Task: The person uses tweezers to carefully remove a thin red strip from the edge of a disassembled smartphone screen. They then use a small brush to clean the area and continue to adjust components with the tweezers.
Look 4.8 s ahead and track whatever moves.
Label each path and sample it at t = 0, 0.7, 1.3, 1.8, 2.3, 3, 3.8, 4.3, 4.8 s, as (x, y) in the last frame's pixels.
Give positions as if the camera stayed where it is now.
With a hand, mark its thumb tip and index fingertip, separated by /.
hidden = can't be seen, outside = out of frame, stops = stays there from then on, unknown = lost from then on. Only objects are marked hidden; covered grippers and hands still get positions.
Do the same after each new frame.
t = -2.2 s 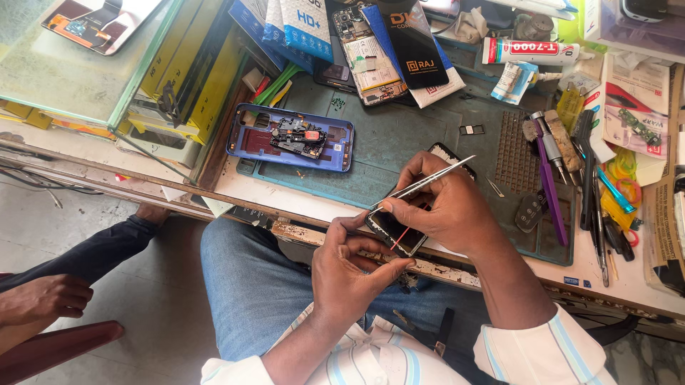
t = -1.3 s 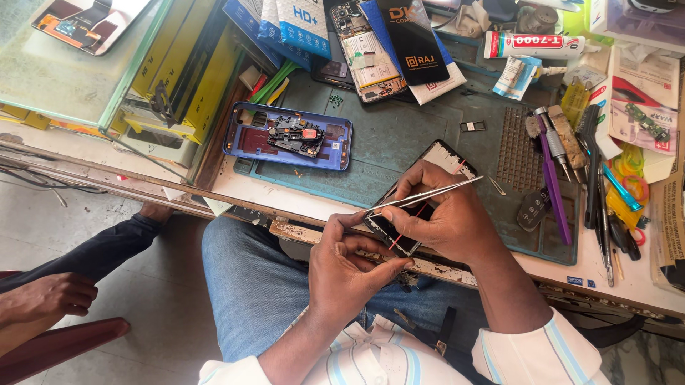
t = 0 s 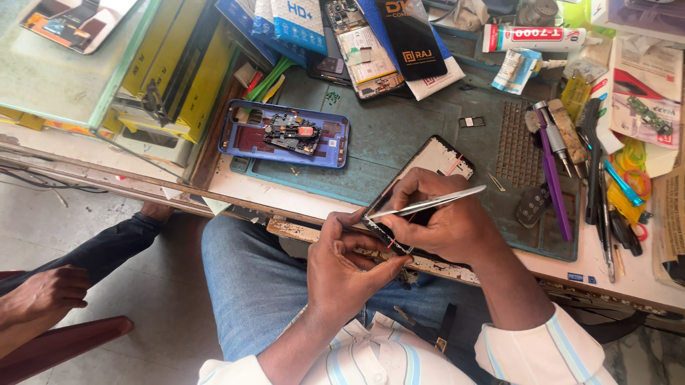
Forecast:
metal tweezers: (427, 203) (425, 198) (434, 199) (433, 200) (428, 195) (424, 196) (425, 199) (433, 196) (443, 178)
right hand: (386, 221)/(401, 209) (389, 222)/(403, 207) (392, 224)/(407, 210) (392, 225)/(407, 211) (390, 218)/(404, 203) (384, 221)/(400, 206) (380, 218)/(399, 205) (389, 206)/(394, 195) (394, 196)/(397, 185)

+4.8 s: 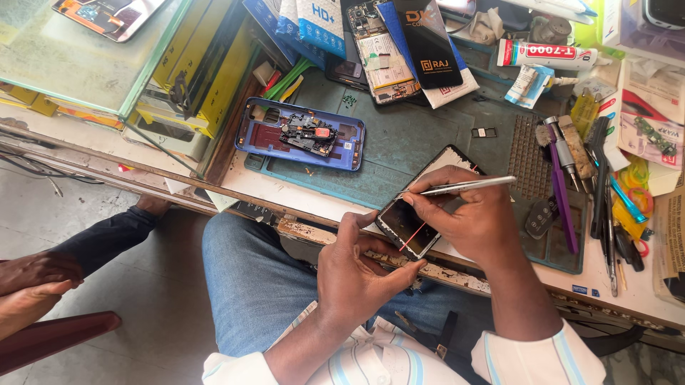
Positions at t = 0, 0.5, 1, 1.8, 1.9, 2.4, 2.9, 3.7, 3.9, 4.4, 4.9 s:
metal tweezers: (460, 187) (476, 175) (486, 171) (507, 161) (506, 163) (464, 200) (459, 208) (491, 158) (469, 172) (466, 177) (474, 151)
right hand: (412, 202)/(414, 192) (424, 184)/(431, 177) (436, 173)/(443, 168) (450, 159)/(459, 152) (456, 162)/(460, 150) (421, 206)/(421, 193) (415, 209)/(414, 197) (439, 171)/(444, 161) (417, 189)/(423, 179) (412, 190)/(419, 182) (423, 176)/(434, 161)

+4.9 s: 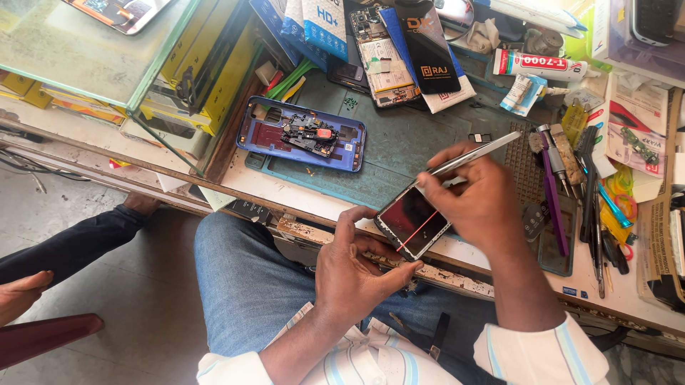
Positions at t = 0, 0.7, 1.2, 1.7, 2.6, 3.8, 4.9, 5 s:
metal tweezers: (471, 156) (494, 143) (512, 142) (501, 165) (491, 177) (488, 161) (483, 199) (500, 184)
left hand: (415, 262)/(375, 211) (413, 263)/(377, 210) (411, 262)/(374, 209) (429, 272)/(388, 185) (437, 249)/(406, 181) stops
right hand: (421, 179)/(432, 164) (446, 156)/(457, 148) (465, 145)/(475, 139) (461, 169)/(464, 158) (448, 178)/(456, 172) (441, 173)/(449, 165) (445, 187)/(456, 184) (460, 173)/(469, 166)

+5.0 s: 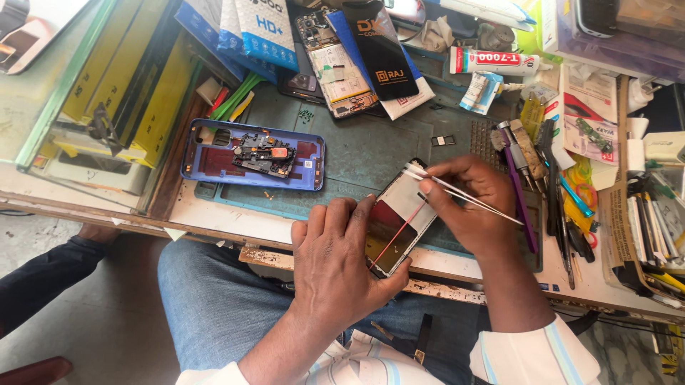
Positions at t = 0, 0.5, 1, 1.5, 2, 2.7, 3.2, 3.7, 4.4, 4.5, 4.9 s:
metal tweezers: (462, 195) (448, 205) (452, 199) (451, 199) (458, 194) (465, 183) (475, 182) (483, 181) (475, 179) (482, 183) (475, 174)
right hand: (422, 185)/(430, 177) (405, 201)/(411, 193) (408, 194)/(415, 187) (408, 195)/(415, 188) (417, 183)/(424, 178) (423, 166)/(433, 166) (427, 171)/(443, 165) (437, 173)/(447, 171) (435, 168)/(445, 168) (437, 170)/(450, 170) (431, 164)/(444, 163)

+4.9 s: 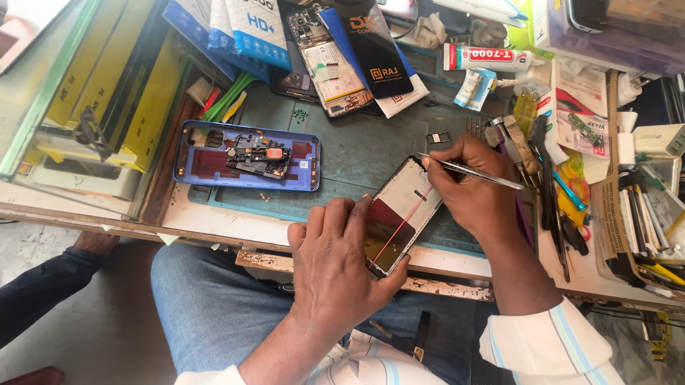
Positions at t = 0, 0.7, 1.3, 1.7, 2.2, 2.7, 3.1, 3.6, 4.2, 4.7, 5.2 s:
right hand: (427, 163)/(440, 162) (430, 165)/(444, 166) (420, 159)/(435, 159) (435, 157)/(441, 154) (429, 164)/(435, 158) (421, 163)/(427, 159) (421, 160)/(429, 156) (422, 159)/(430, 156) (421, 157)/(428, 154) (418, 160)/(424, 156) (428, 160)/(426, 151)

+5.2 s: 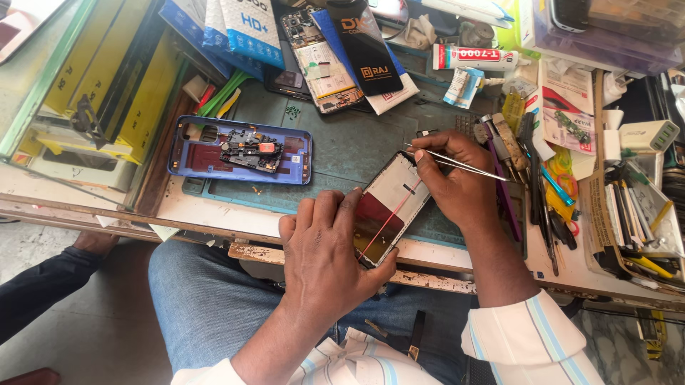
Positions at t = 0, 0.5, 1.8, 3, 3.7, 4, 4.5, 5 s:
metal tweezers: (457, 163) (454, 163) (437, 188) (422, 201) (421, 209) (433, 193) (446, 206) (464, 187)
left hand: (391, 259)/(354, 193) (391, 260)/(354, 195) (392, 258)/(356, 190) (388, 257)/(354, 191) (389, 257)/(354, 191) (387, 259)/(352, 193) (392, 258)/(331, 167) (387, 258)/(339, 180)
right hand: (418, 155)/(416, 147) (413, 155)/(412, 148) (400, 170)/(404, 163) (379, 198)/(382, 186) (376, 208)/(376, 193) (386, 182)/(390, 174) (403, 192)/(390, 185) (427, 160)/(420, 154)

